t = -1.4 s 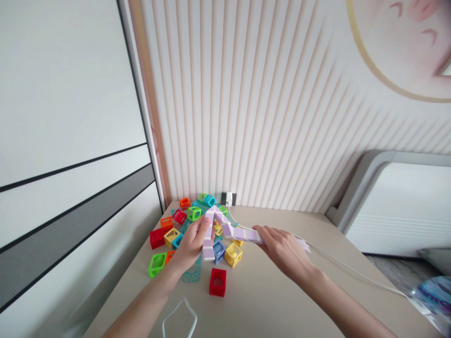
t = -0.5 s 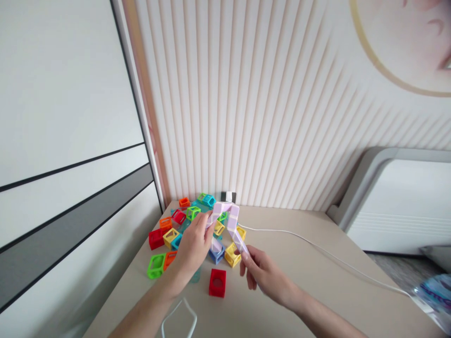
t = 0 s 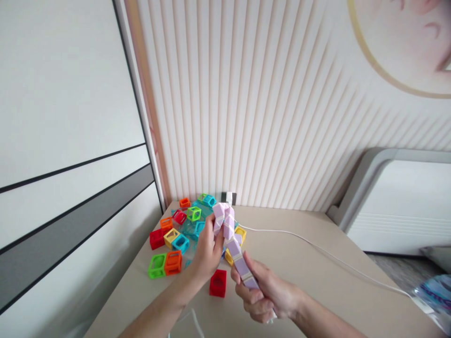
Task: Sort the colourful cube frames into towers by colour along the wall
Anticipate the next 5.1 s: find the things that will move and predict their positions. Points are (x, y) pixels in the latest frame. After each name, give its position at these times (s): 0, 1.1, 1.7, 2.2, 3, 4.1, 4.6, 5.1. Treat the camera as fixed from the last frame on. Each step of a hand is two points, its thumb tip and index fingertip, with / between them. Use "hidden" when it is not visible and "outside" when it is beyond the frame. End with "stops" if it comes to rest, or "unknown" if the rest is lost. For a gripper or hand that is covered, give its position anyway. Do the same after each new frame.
lilac and white snake puzzle: (230, 233) (220, 232) (212, 200) (212, 209) stops
left hand: (221, 224)/(221, 213) (223, 224)/(219, 228) (194, 215)/(191, 205) (206, 235)/(212, 236) (213, 262)/(218, 259) (224, 291)/(223, 275) (227, 291)/(228, 274) (227, 293)/(227, 273)
right hand: (245, 250)/(239, 280) (247, 250)/(239, 244) (218, 213)/(220, 210) (226, 223)/(223, 216) (255, 239)/(251, 239) (236, 264)/(232, 247) (238, 260)/(234, 250) (237, 259)/(233, 253)

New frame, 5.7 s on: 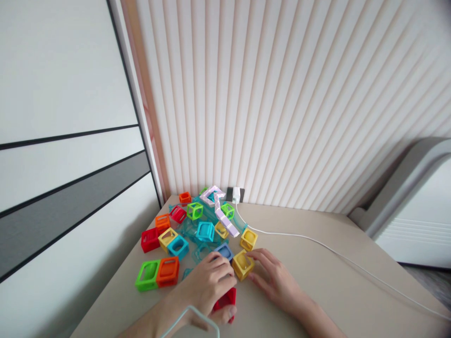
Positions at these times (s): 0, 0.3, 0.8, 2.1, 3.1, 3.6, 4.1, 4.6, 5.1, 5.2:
orange cube frame: (168, 271) (168, 271) (168, 271) (168, 271) (168, 271) (159, 284) (171, 279) (177, 276) (201, 256) (216, 251)
left hand: (236, 313)/(237, 289) (230, 292)/(232, 276) (148, 276)/(157, 264) (148, 288)/(155, 261) (155, 276)/(164, 256) (144, 287)/(163, 264) (149, 289)/(170, 263) (156, 282)/(175, 251) (164, 278)/(181, 251) (172, 274)/(184, 249)
right hand: (251, 272)/(245, 258) (258, 261)/(250, 255) (258, 261)/(250, 257) (219, 296)/(208, 299) (208, 314)/(199, 317) (160, 285)/(161, 274) (181, 279)/(173, 280) (188, 275)/(185, 272) (211, 256)/(209, 258) (226, 251)/(223, 253)

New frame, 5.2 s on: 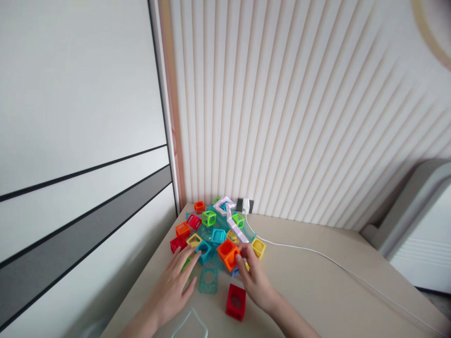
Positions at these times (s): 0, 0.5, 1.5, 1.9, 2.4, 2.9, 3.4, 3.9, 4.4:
orange cube frame: (229, 254) (259, 248) (250, 257) (262, 257) (255, 265) (254, 264) (257, 256) (272, 246) (259, 214)
orange cube frame: (199, 207) (199, 207) (199, 207) (199, 207) (200, 208) (200, 204) (221, 190) (247, 233) (252, 239)
left hand: (191, 273)/(202, 251) (250, 255)/(254, 239) (240, 261)/(248, 245) (219, 221)/(223, 210) (203, 202)/(200, 200) (202, 198)/(199, 196) (219, 189)/(216, 187) (250, 223)/(250, 210) (252, 229)/(245, 200)
right hand: (238, 254)/(235, 257) (268, 252)/(264, 252) (252, 269)/(253, 248) (262, 269)/(266, 251) (256, 285)/(264, 262) (256, 284)/(264, 260) (258, 272)/(264, 250) (275, 251)/(272, 238) (265, 217)/(257, 206)

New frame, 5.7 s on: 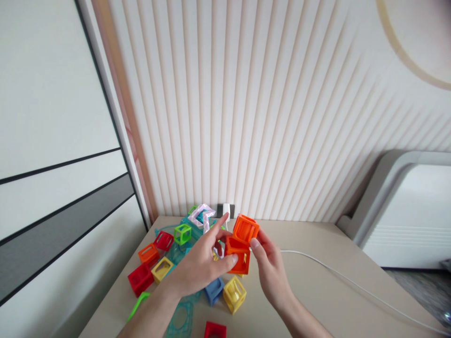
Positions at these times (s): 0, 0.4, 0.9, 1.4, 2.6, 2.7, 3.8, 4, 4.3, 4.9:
orange cube frame: (246, 231) (249, 232) (251, 235) (252, 239) (263, 285) (262, 289) (259, 291) (258, 292) (257, 290) (259, 285)
orange cube frame: (237, 256) (237, 251) (238, 249) (236, 247) (266, 303) (266, 306) (266, 308) (265, 309) (265, 307) (265, 303)
orange cube frame: (149, 254) (149, 254) (149, 254) (149, 254) (149, 251) (150, 250) (141, 245) (142, 242) (142, 241) (134, 243)
left hand: (234, 254)/(225, 215) (238, 242)/(234, 218) (242, 253)/(237, 225) (242, 256)/(236, 229) (156, 253)/(156, 242) (158, 253)/(158, 243) (150, 246)/(156, 243) (146, 249)/(157, 244) (141, 252)/(154, 245) (137, 251)/(149, 241)
right hand: (251, 236)/(243, 220) (256, 242)/(245, 223) (257, 248)/(242, 228) (246, 257)/(235, 230) (267, 300)/(267, 264) (265, 302)/(265, 265) (264, 305)/(263, 270) (263, 306)/(263, 270) (264, 306)/(263, 270) (263, 300)/(260, 267)

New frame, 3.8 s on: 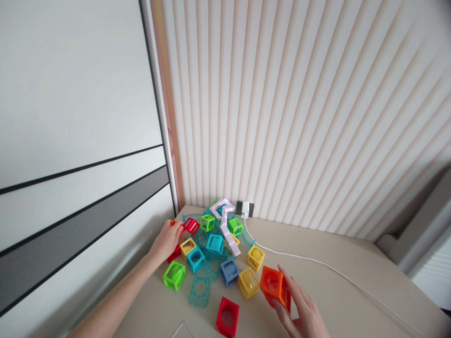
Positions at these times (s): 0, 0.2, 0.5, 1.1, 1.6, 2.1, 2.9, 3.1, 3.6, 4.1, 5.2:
orange cube frame: (273, 284) (272, 284) (272, 283) (273, 280) (269, 238) (286, 205) (284, 209) (283, 206) (260, 218) (258, 231) (254, 213)
orange cube frame: (278, 298) (278, 298) (278, 297) (278, 295) (268, 256) (277, 219) (266, 218) (268, 219) (256, 230) (253, 221) (251, 229)
orange cube frame: (173, 224) (173, 223) (174, 222) (168, 222) (211, 208) (252, 219) (252, 221) (257, 225) (252, 229) (246, 214) (250, 235)
left hand: (179, 227)/(184, 226) (176, 229)/(184, 227) (172, 230)/(182, 227) (169, 228)/(178, 223) (207, 201)/(213, 196) (251, 221)/(249, 206) (256, 231)/(254, 212) (258, 231)/(260, 218) (254, 236)/(256, 219) (241, 229)/(249, 209) (248, 226)/(248, 210)
right hand: (277, 298)/(278, 266) (276, 299)/(278, 266) (277, 299)/(279, 266) (277, 294)/(276, 264) (270, 249)/(273, 226) (285, 208)/(281, 201) (277, 214)/(275, 207) (280, 213)/(273, 208) (262, 233)/(260, 207) (260, 232)/(256, 209) (260, 230)/(253, 210)

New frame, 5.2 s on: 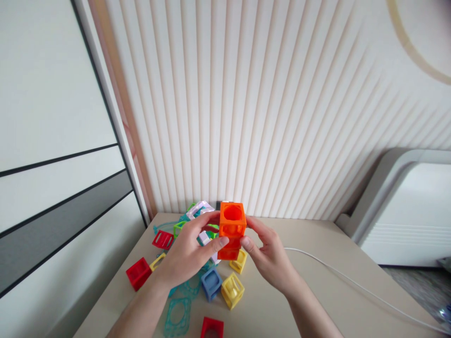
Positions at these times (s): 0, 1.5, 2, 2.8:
orange cube frame: (233, 218) (221, 202) (224, 198) (233, 214)
orange cube frame: (230, 238) (225, 223) (227, 219) (240, 232)
orange cube frame: (228, 252) (227, 245) (230, 242) (247, 249)
left hand: (226, 235)/(226, 215) (222, 220)/(223, 207) (229, 228)/(228, 211) (245, 242)/(235, 226)
right hand: (239, 238)/(232, 214) (231, 236)/(227, 216) (235, 230)/(231, 210) (240, 252)/(246, 227)

